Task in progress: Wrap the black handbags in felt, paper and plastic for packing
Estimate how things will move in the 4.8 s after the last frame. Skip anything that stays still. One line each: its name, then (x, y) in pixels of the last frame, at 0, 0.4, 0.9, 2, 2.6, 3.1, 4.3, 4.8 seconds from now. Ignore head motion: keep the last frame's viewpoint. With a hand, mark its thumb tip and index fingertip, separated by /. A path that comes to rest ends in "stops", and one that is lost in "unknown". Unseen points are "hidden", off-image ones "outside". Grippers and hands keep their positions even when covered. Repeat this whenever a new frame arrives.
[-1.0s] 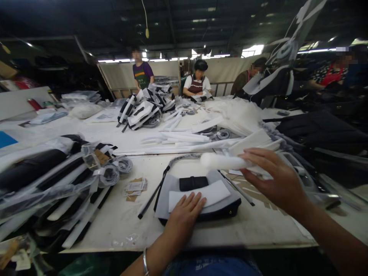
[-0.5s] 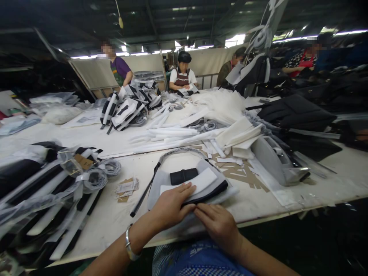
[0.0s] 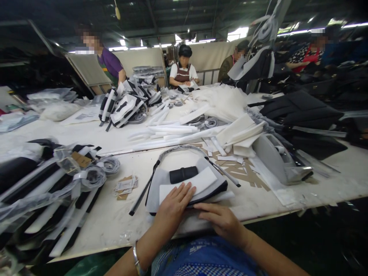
black handbag with white felt and foam padding: (185, 185) (185, 184) (185, 184) (178, 185) (174, 183) (172, 182) (180, 180) (182, 189)
white foam tube: (212, 201) (188, 209) (156, 221) stops
translucent white paper strip: hidden hidden hidden hidden (261, 170) (248, 172) (229, 173) (214, 165)
left hand: (187, 205)/(195, 189) (187, 201)/(196, 189) (199, 198)/(206, 185) (192, 199)/(198, 185) (184, 194)/(193, 181) (182, 191)/(188, 176) (187, 192)/(194, 180) (197, 199)/(202, 188)
right hand: (211, 215)/(198, 216) (219, 190)/(206, 187) (227, 192)/(220, 184) (214, 191)/(212, 180) (267, 174)/(260, 170) (254, 190)/(247, 189) (224, 162)/(222, 160) (205, 155)/(202, 159)

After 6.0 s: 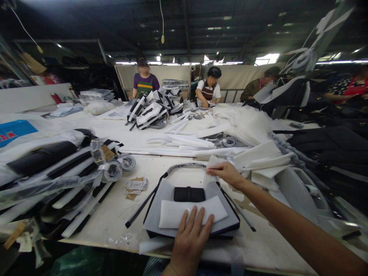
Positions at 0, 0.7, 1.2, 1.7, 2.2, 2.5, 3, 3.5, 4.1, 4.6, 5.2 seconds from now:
translucent white paper strip: (213, 170) (220, 212) (215, 205) (227, 230) (226, 227) (227, 229) (223, 218) (245, 264) (234, 268) (224, 221) (219, 214)
left hand: (207, 231)/(213, 217) (208, 224)/(212, 210) (209, 219)/(213, 207) (213, 234)/(225, 224) (212, 233)/(225, 225) (211, 233)/(224, 224) (221, 236)/(221, 212) (215, 225)/(221, 214) (215, 224)/(222, 213) (216, 224)/(220, 215) (212, 223)/(216, 219)
right hand: (207, 171)/(205, 170) (233, 221)/(212, 211) (228, 229)/(216, 219) (237, 238)/(221, 225) (219, 209)/(210, 196) (221, 220)/(210, 202) (227, 225)/(217, 209) (253, 275)/(240, 248) outside (235, 220)/(221, 219) (212, 204)/(216, 203)

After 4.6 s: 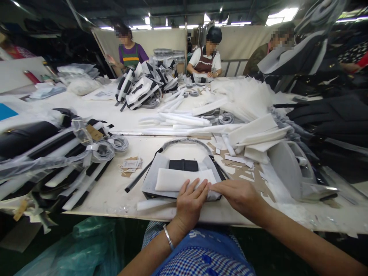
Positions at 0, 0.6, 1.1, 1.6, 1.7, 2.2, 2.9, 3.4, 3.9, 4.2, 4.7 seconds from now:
translucent white paper strip: (212, 190) (210, 185) (209, 185) (211, 182) (208, 181) stops
left hand: (206, 193)/(210, 186) (202, 193)/(206, 189) stops
right hand: (222, 189)/(209, 189) (203, 177)/(207, 176) (201, 175)/(205, 176) (212, 167)/(210, 166) (225, 167)/(223, 165) (315, 158)/(313, 162) (353, 167)/(342, 176) (328, 206)/(322, 207) (292, 208)/(282, 203) (224, 185)/(227, 188) (206, 178)/(207, 178)

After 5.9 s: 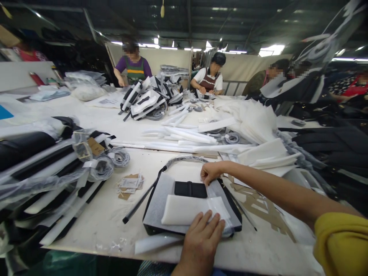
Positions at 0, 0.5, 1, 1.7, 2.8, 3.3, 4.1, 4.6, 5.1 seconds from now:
black handbag with white felt and foam padding: (191, 206) (191, 206) (191, 206) (191, 208) hidden hidden (199, 202) (191, 198) (192, 192)
white foam tube: (158, 242) (158, 242) (158, 242) (158, 242) hidden hidden (204, 219) (192, 203) (191, 195)
translucent white paper strip: (220, 211) (220, 211) (220, 211) (218, 209) hidden hidden (228, 199) (218, 182) (218, 176)
translucent white paper strip: hidden hidden hidden hidden hidden hidden hidden (287, 212) (258, 224)
right hand: (204, 187)/(207, 183) (216, 212)/(201, 182) (208, 194)/(204, 187) (220, 213)/(211, 198) unknown

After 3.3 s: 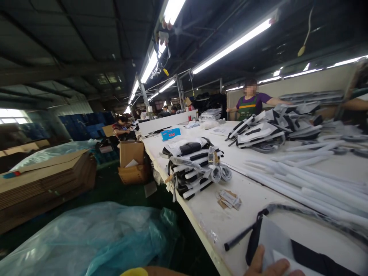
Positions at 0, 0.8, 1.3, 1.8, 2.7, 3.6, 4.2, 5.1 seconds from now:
black handbag with white felt and foam padding: hidden outside outside (332, 270) (329, 252) outside outside outside
white foam tube: hidden outside outside outside (335, 261) outside hidden hidden
translucent white paper strip: hidden hidden hidden hidden outside outside (321, 235) (295, 243)

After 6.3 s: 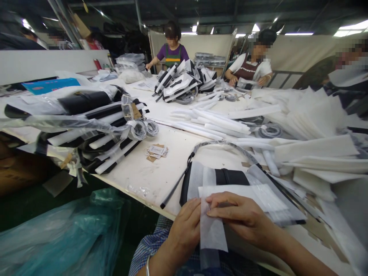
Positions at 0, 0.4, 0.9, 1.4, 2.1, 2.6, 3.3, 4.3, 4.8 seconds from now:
translucent white paper strip: (268, 199) (268, 199) (268, 199) (268, 199) (268, 199) (278, 204) (288, 212) (286, 210) (288, 213)
translucent white paper strip: (212, 224) (210, 224) (211, 216) (209, 212) (209, 220) (208, 225) (215, 240) stops
left hand: (208, 223)/(213, 207) (201, 218)/(211, 207) (201, 217)/(211, 209) (203, 215)/(210, 208) (205, 217)/(213, 207) (203, 218)/(215, 210) (204, 216)/(218, 208) (208, 226)/(214, 207) (205, 220)/(215, 214)
right hand: (221, 217)/(208, 216) (223, 230)/(210, 229) (217, 174)/(212, 168) (202, 168)/(198, 169) (223, 220)/(214, 216) (222, 251)/(208, 241) outside/(216, 272) (215, 217)/(213, 213) (232, 236)/(218, 228)

